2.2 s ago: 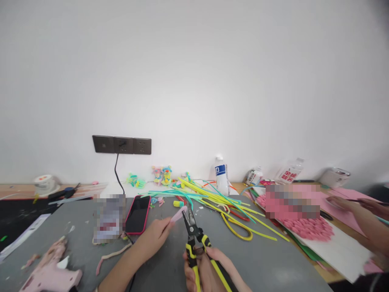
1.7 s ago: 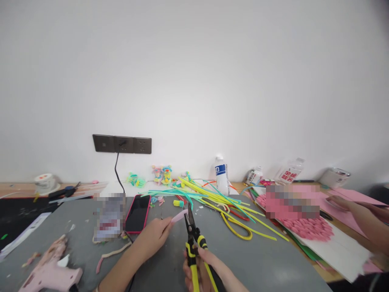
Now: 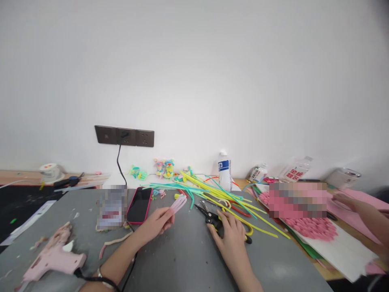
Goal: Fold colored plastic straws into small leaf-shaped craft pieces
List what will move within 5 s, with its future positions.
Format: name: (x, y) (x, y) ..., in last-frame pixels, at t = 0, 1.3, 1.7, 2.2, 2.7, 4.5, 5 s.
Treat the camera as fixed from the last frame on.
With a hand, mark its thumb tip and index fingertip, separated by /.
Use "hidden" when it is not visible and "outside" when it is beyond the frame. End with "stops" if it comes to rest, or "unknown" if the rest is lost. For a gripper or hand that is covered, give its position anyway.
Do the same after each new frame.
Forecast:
pale pink pipe cleaners: (176, 207) (170, 218) (168, 215) (167, 219) (161, 218) (173, 227) (173, 227)
teal pipe cleaners: (181, 188) (181, 188) (181, 188) (181, 188) (181, 187) hidden (166, 201)
left hand: (175, 209)/(172, 223) (178, 213)/(182, 218) (178, 212)/(177, 220) (180, 216)/(181, 220) (174, 204)/(169, 216) (169, 199)/(170, 196) (165, 197)/(169, 197)
right hand: (210, 223)/(214, 212) (180, 206)/(181, 208) (189, 194)/(189, 197) (176, 214)/(179, 215) (185, 187)/(185, 188) unknown

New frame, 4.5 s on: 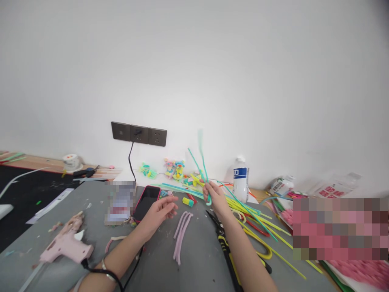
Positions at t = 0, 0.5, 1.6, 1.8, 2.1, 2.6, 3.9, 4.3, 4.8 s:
teal pipe cleaners: hidden (174, 206) (176, 221) (176, 226) (171, 232) (170, 231) (172, 223) (168, 213) (167, 211)
left hand: (177, 203)/(178, 199) (173, 200)/(177, 199) (169, 195)/(172, 195) (168, 195)/(172, 195) (167, 195)/(171, 196) (180, 209)/(179, 200) (157, 187)/(160, 192) (146, 184)/(154, 184) (145, 183)/(151, 185)

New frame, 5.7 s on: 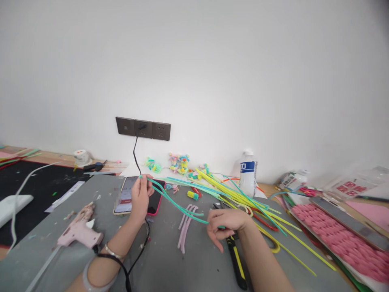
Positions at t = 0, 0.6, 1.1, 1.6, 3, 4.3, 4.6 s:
teal pipe cleaners: (174, 203) (173, 205) (178, 223) (184, 196) (186, 210) (186, 235) (186, 230)
left hand: (147, 175)/(152, 179) (142, 173)/(146, 178) (158, 184)/(159, 185) (157, 183)/(156, 186) (166, 183)/(169, 180) (184, 217)/(179, 188) (191, 215)/(186, 193)
right hand: (209, 230)/(220, 250) (202, 189)/(202, 198) (175, 223)/(164, 202) (196, 188)/(195, 204) unknown

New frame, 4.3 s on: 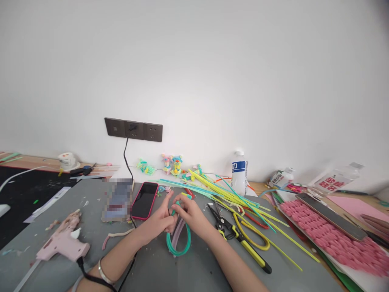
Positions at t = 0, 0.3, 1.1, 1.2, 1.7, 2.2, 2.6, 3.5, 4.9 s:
teal pipe cleaners: (179, 239) (179, 234) (180, 256) (182, 258) (179, 258) (177, 249) (181, 236) (179, 235) (174, 221)
left hand: (177, 220)/(171, 191) (183, 218)/(179, 195) (181, 230)/(194, 241) (181, 233)/(195, 243) (188, 239)/(184, 247) (185, 230)/(182, 238) (183, 217)/(179, 233) (183, 218)/(181, 227) (173, 203)/(173, 212)
right hand: (171, 205)/(174, 208) (175, 201)/(179, 210) (174, 214)/(178, 222) (174, 216)/(178, 224) (174, 220)/(177, 227) (177, 210)/(178, 213) (176, 203)/(181, 207) (175, 206)/(177, 204) (201, 198)/(197, 196)

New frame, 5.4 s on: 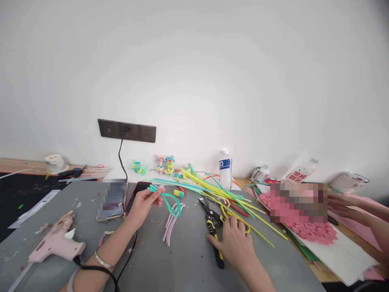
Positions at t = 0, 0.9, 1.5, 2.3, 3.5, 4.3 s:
yellow and black cutting pliers: (215, 222) (211, 239) (189, 228) (206, 230) (202, 232) (214, 223)
teal pipe cleaners: (167, 200) (167, 195) (167, 198) (171, 196) (149, 205) (170, 197)
left hand: (161, 190)/(163, 194) (160, 194)/(163, 194) (163, 200)/(168, 200) (159, 194)/(163, 195) (145, 184)/(148, 187) (167, 201)/(170, 197)
right hand: (211, 234)/(222, 224) (222, 242)/(196, 253) (199, 222)/(176, 230) (220, 231)/(198, 248) (210, 238)/(199, 250) (210, 227)/(214, 216)

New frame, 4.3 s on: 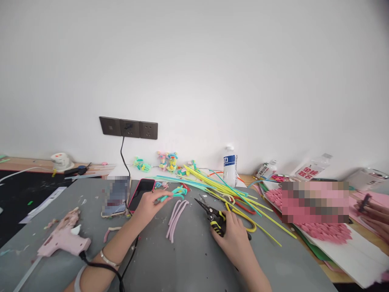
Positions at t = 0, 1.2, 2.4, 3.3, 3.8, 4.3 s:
teal pipe cleaners: (173, 195) (176, 214) stops
pale mint green pipe cleaners: (179, 180) (179, 180) (173, 180) (169, 185) (170, 188) (177, 197)
left hand: (170, 199)/(173, 195) (163, 207)/(178, 205) (161, 184)/(162, 180) (154, 181)/(155, 182) (157, 182)/(158, 179) (158, 182)/(157, 184)
right hand: (215, 225)/(219, 214) (204, 193)/(203, 191) (188, 188)/(190, 196) (187, 190)/(187, 196) (188, 190)/(187, 195) (190, 198)/(188, 208)

